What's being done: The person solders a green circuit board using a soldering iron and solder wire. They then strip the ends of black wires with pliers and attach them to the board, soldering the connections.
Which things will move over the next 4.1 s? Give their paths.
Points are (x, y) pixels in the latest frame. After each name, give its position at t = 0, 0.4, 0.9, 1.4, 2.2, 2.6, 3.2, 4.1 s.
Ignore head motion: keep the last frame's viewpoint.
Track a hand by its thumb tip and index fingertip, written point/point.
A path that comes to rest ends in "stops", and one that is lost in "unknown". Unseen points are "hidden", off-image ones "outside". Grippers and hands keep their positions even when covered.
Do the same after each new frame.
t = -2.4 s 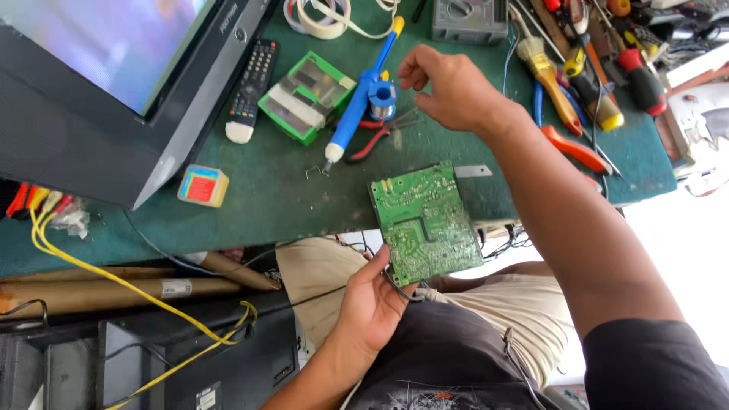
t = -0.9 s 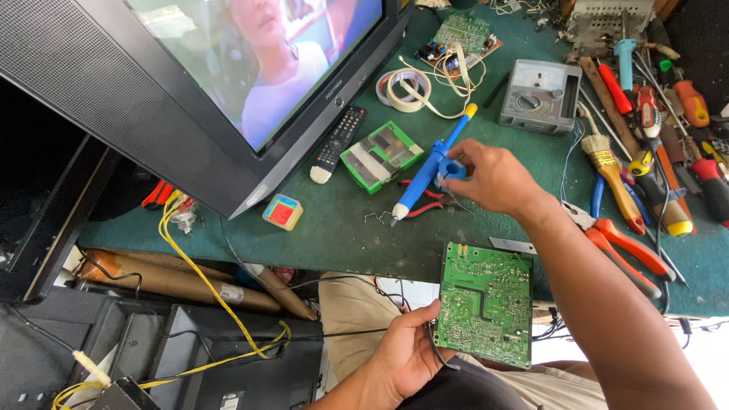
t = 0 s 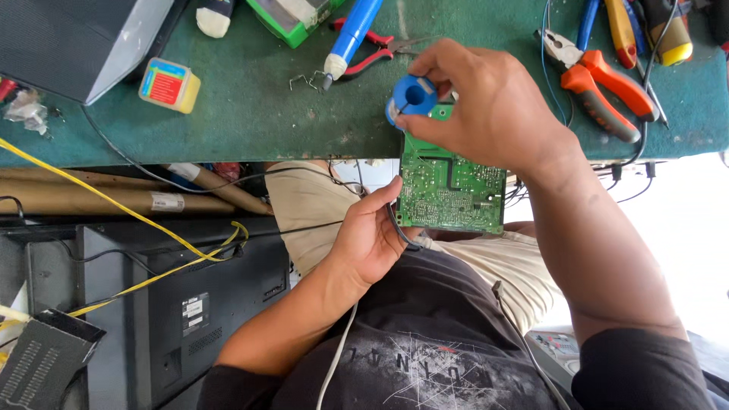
green and yellow circuit board: (453, 178) (459, 201) (459, 228) (447, 246) (434, 251) (430, 247) (441, 244) (441, 238)
blue spool of solder wire: (411, 100) (386, 112) (393, 132) (398, 126) (403, 135) stops
left hand: (399, 182)/(410, 181) (405, 194)/(411, 191) (405, 216)/(412, 211) (405, 215)/(401, 217) (404, 215)/(409, 215) (400, 207)/(399, 207) (406, 209)/(409, 209) (393, 209)/(408, 208)
right hand: (404, 123)/(420, 75) (383, 136)/(386, 90) (392, 156)/(395, 109) (401, 144)/(399, 103) (409, 176)/(402, 151) (410, 178)/(412, 158) (407, 180)/(411, 182) outside

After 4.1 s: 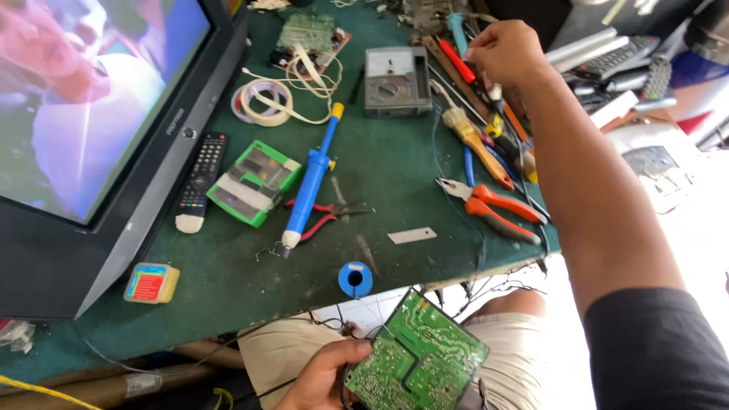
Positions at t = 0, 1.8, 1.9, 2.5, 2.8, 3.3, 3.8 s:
green and yellow circuit board: (417, 359) (431, 354) (433, 355) (440, 350) stops
light blue soldering iron: (458, 30) hidden (611, 343) (482, 366) (473, 372) stops
left hand: (365, 341)/(379, 334) (382, 341)/(386, 341) (383, 343)/(384, 344) (387, 343)/(386, 344) stops

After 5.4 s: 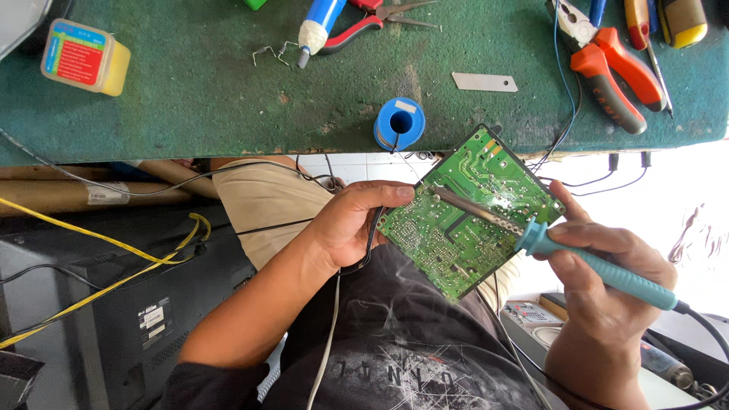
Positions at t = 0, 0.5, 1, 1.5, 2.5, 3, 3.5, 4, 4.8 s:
green and yellow circuit board: (470, 213) (470, 209) (469, 210) (472, 214) (472, 215) (476, 216) (510, 197) (528, 199) (603, 215)
light blue soldering iron: (546, 243) (544, 239) (544, 242) (545, 247) (546, 249) (587, 241) (705, 183) outside outside
left hand: (410, 195)/(409, 192) (409, 192)/(409, 189) (409, 193)/(409, 189) (409, 195)/(411, 190) (411, 196)/(411, 192) (412, 197)/(414, 192) (420, 209)/(427, 187) (428, 218)/(436, 189) (545, 281)/(566, 227)
right hand: (561, 256)/(561, 235) (555, 250)/(559, 230) (558, 257)/(561, 232) (558, 263)/(560, 238) (558, 265)/(563, 243) (624, 261)/(614, 241) outside/(723, 208) outside (680, 168)/outside

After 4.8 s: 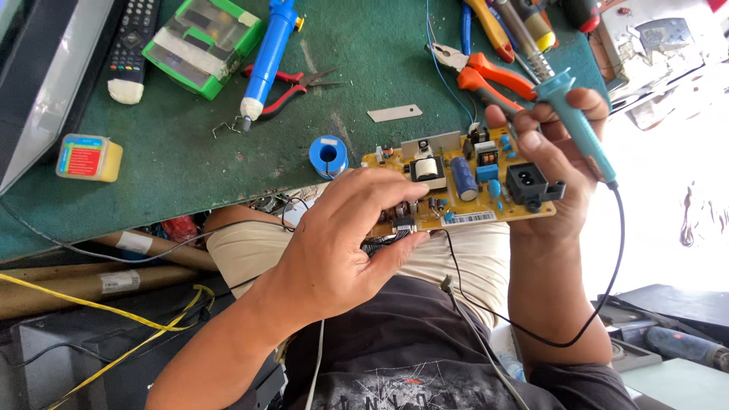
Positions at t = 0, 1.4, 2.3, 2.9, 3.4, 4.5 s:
green and yellow circuit board: (458, 180) (290, 256) (353, 152) stops
blue spool of solder wire: (328, 156) (328, 156) (470, 122) (383, 252) (317, 238) (285, 189)
light blue soldering iron: (562, 98) (407, 96) (546, 84) (430, 206) (403, 198) (440, 192)
left hand: (421, 236)/(422, 191) (228, 302)/(234, 289) (310, 197)/(312, 193) (376, 306)/(352, 213) (338, 256)/(322, 218) (309, 176)/(264, 155)
right hand: (526, 139)/(572, 99) (372, 158)/(409, 112) (472, 128)/(542, 95) (395, 278)/(441, 233) (379, 245)/(403, 221) (446, 199)/(461, 183)

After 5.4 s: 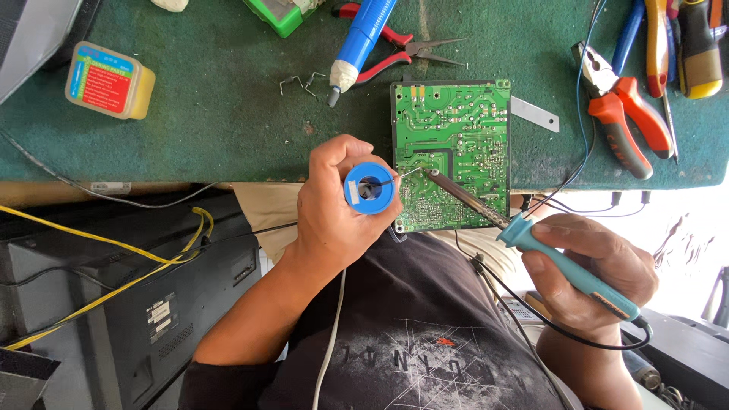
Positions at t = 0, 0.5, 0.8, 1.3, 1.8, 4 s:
blue spool of solder wire: (369, 189) (374, 188) (377, 188) (371, 188) (339, 182) (253, 122)
light blue soldering iron: (526, 238) (526, 237) (526, 237) (526, 237) (600, 224) hidden
left hand: (400, 185)/(361, 149) (404, 186)/(369, 150) (405, 187)/(371, 150) (403, 184)/(367, 151) (377, 166)/(336, 146) (274, 102)/(254, 94)
right hand: (532, 249)/(544, 234) (529, 247)/(544, 234) (529, 247)/(543, 234) (529, 247)/(543, 235) (623, 248)/(629, 221) unknown

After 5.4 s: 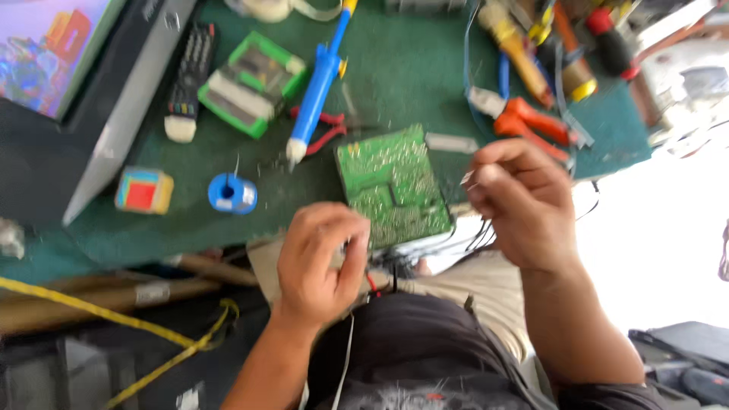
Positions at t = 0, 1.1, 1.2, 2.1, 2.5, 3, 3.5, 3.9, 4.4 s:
green and yellow circuit board: (392, 188) (355, 95) (349, 93) (360, 189) (387, 178) stops
small dark electronic component: (469, 180) (513, 214) (514, 214) hidden hidden hidden hidden (434, 256) (426, 264)
left hand: (359, 231)/(361, 222) (269, 159)/(260, 151) (262, 156)/(253, 147) (318, 252)/(311, 245) (361, 248)/(352, 241) (373, 241)/(365, 241) (362, 239)/(359, 236) (429, 302)/(428, 293) (418, 264)/(416, 255)
right hand: (486, 168)/(482, 152) (525, 209)/(514, 208) (524, 213)/(514, 211) (471, 174)/(472, 168) (492, 179)/(485, 175) (435, 249)/(404, 199) (433, 248)/(405, 204) (439, 258)/(443, 245) (435, 272)/(431, 255)

